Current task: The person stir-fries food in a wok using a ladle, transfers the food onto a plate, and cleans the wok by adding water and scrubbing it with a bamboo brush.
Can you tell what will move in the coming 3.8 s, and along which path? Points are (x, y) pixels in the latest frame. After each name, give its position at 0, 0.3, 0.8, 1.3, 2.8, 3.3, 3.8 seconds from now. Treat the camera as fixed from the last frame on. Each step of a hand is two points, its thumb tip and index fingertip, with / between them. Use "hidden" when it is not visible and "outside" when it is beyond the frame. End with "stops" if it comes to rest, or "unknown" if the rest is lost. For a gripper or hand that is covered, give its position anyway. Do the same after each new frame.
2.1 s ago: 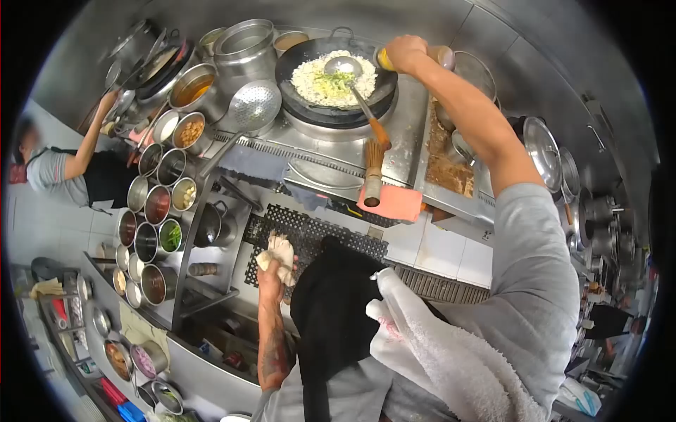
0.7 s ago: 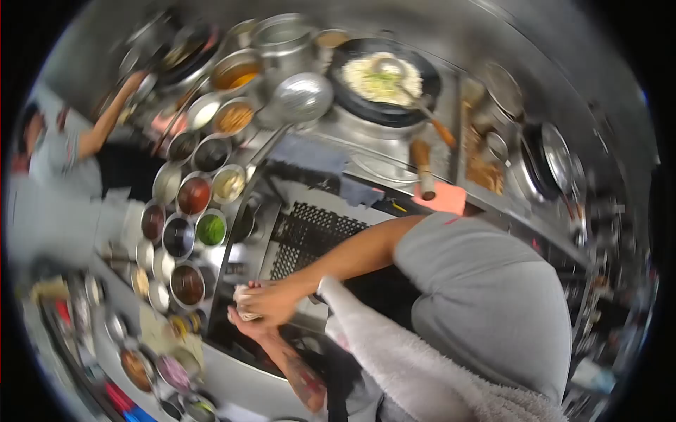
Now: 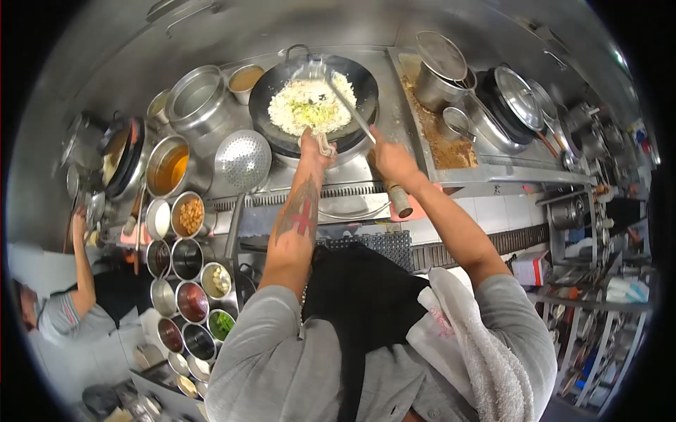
black wok: (314, 102) (307, 103) (307, 99) (322, 103) (311, 96) (307, 115) (304, 116)
steel ladle with wooden handle: (346, 103) (355, 99) (344, 119) (340, 125) (337, 105) (416, 127) (368, 101)
small beige cloth: (321, 142) (309, 146) (310, 147) (306, 148) (312, 147) (305, 172) (312, 183)
left hand: (313, 132)/(325, 133) (314, 136)/(314, 137) (314, 137)/(314, 138) (309, 134)/(314, 141) (308, 140)/(315, 140) (304, 163)/(309, 166) (312, 174)/(312, 166)
right hand: (378, 150)/(378, 133) (368, 139)/(368, 130) (380, 158)/(374, 139) (364, 173)/(380, 144) (352, 137)/(347, 113) (498, 169)/(475, 141) (422, 140)/(402, 119)

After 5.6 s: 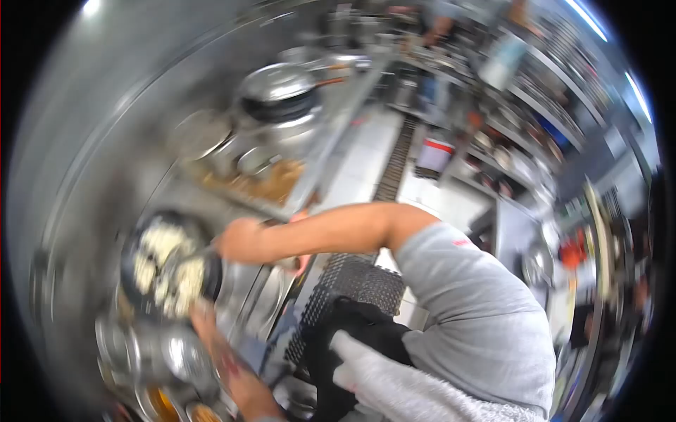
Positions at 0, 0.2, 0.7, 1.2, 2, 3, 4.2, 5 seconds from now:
black wok: (169, 266) (192, 287) (168, 285) (163, 294) (151, 292) (163, 278) (165, 286) (164, 279)
steel ladle with wooden handle: (195, 256) (235, 230) (189, 247) (171, 272) (160, 258) (192, 258) (172, 269) (163, 260)
small beige cloth: (201, 306) (231, 346) (211, 322) (231, 317) (243, 376) (202, 301) (226, 307) (249, 379)
left hand: (209, 304)/(201, 297) (217, 318)/(204, 315) (206, 318)/(210, 314) (221, 308)/(221, 304) (232, 370)/(232, 363) (195, 294)/(198, 293) (214, 300)/(217, 298) (241, 370)/(238, 364)
right hand: (237, 250)/(239, 246) (265, 203)/(265, 199) (217, 227)/(215, 222) (218, 269)/(198, 258) (206, 265)/(191, 256) (240, 245)/(219, 241) (214, 253)/(198, 248) (201, 262)/(189, 255)

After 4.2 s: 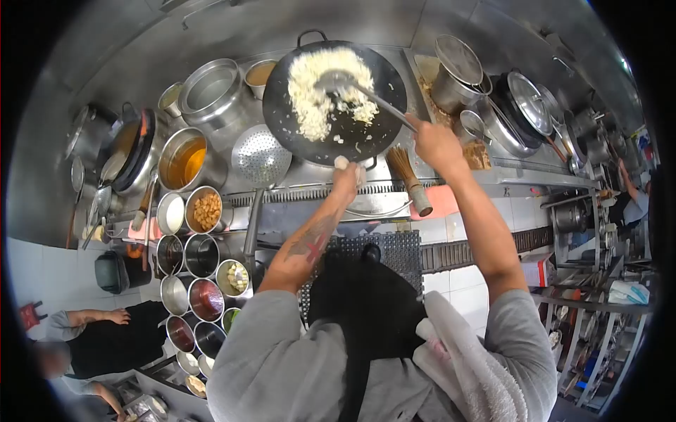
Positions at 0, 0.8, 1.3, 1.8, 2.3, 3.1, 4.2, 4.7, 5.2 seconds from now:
black wok: (334, 102) (343, 98) (343, 98) (338, 95) (338, 103) (332, 107) (346, 95) (337, 96) (330, 109)
steel ladle with wooden handle: (378, 102) (386, 90) (371, 105) (401, 107) (375, 104) (400, 98) (370, 104) (410, 103) (371, 101)
small beige cloth: (351, 170) (304, 230) (342, 176) (337, 145) (347, 174) (346, 164) (342, 185) (333, 146) (348, 177)
left hand: (350, 156)/(353, 157) (312, 219)/(310, 212) (339, 167)/(353, 161) (337, 136)/(341, 136) (350, 163)/(352, 160) (348, 153)/(351, 151) (333, 174)/(349, 170) (335, 138)/(338, 140) (351, 166)/(351, 163)
right hand: (424, 138)/(414, 119) (413, 130)/(405, 114) (389, 126)/(384, 116) (451, 144)/(437, 124) (425, 143)/(414, 120) (435, 144)/(433, 122) (387, 122)/(380, 120) (457, 141)/(447, 123) (422, 144)/(414, 119)

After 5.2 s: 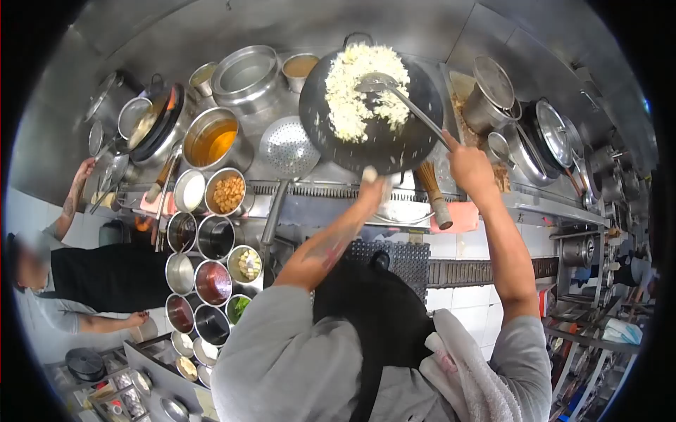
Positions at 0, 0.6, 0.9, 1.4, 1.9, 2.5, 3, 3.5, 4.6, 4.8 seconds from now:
black wok: (371, 111) (369, 106) (369, 103) (385, 103) (385, 103) (388, 98) (384, 136) (369, 112) (397, 112) (399, 120)
steel ladle with wooden handle: (415, 110) (402, 116) (466, 118) (426, 109) (409, 136) (395, 96) (504, 168) (463, 131) (439, 148) (437, 183)
small beige cloth: (377, 180) (380, 166) (376, 145) (352, 198) (345, 204) (370, 147) (367, 194) (357, 164) (364, 183) (358, 175)
left hand: (382, 170)/(382, 167) (385, 157)/(388, 159) (376, 138)/(382, 140) (361, 183)/(362, 184) (348, 196)/(350, 192) (368, 133)/(376, 138) (369, 167)/(377, 169) (359, 159)/(364, 160) (370, 176)/(370, 174) (361, 161)/(364, 164)
right hand: (458, 158)/(453, 133) (451, 153)/(443, 132) (526, 167)/(510, 136) (420, 149)/(428, 136) (430, 148)/(420, 144) (422, 138)/(418, 123) (556, 202)/(543, 179) (518, 174)/(508, 149) (437, 167)/(438, 171) (434, 197)/(432, 194)

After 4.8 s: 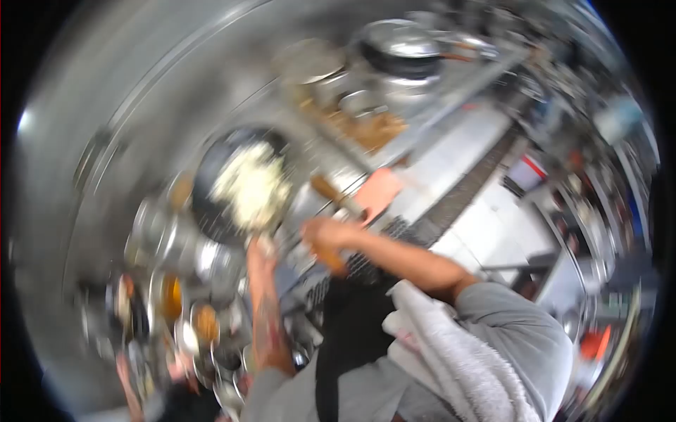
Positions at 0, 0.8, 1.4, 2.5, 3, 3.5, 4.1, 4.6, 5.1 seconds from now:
black wok: (245, 187) (241, 188) (243, 199) (481, 391) (480, 325) (515, 275) (527, 267) (452, 339) (475, 342)
steel ladle with wooden handle: (294, 216) (272, 219) (257, 221) outside outside (482, 352) (508, 338) (434, 411) outside
small beige cloth: (262, 246) (253, 249) (245, 251) (431, 347) (428, 291) (483, 271) (446, 279) (400, 301) (418, 292)
left hand: (255, 235)/(259, 235) (257, 241)/(266, 246) (241, 242)/(252, 243) (443, 350)/(436, 355) (442, 293)/(438, 300) (474, 283)/(474, 283) (458, 281)/(466, 272) (417, 296)/(405, 306) (431, 292)/(423, 300)

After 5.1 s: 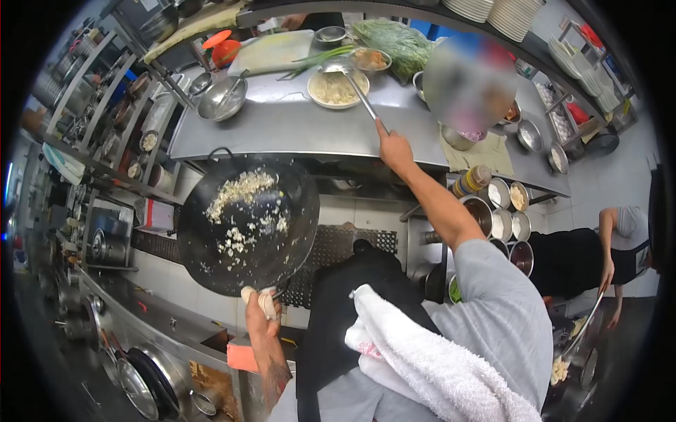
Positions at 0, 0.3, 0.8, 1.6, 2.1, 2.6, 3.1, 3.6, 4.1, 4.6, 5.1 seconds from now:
black wok: (248, 225) (235, 223) (203, 241) (249, 255) (228, 295) outside outside stops
steel ladle with wooden handle: (362, 100) (306, 120) (249, 210) (338, 93) (200, 161) (179, 307) outside outside outside outside outside
small beige cloth: (263, 302) (254, 283) (234, 267) (257, 303) (276, 332) (370, 398) outside (389, 390) (387, 385) stops
large perforated steel skimmer: hidden hidden hidden hidden hidden hidden (410, 417) (410, 417) (408, 419) outside outside
left hand: (255, 291)/(266, 291) (246, 273)/(256, 271) (218, 258)/(224, 260) (249, 294)/(255, 295) (262, 332)/(274, 327) (365, 405)/(363, 400) outside (380, 391)/(394, 386) (427, 374)/(426, 370) (430, 421)/(432, 420) outside
right hand: (385, 143)/(378, 119) (358, 189)/(351, 158) (296, 235)/(284, 214) (367, 142)/(363, 116) (268, 181)/(265, 175) (255, 275)/(242, 280) outside outside outside outside outside

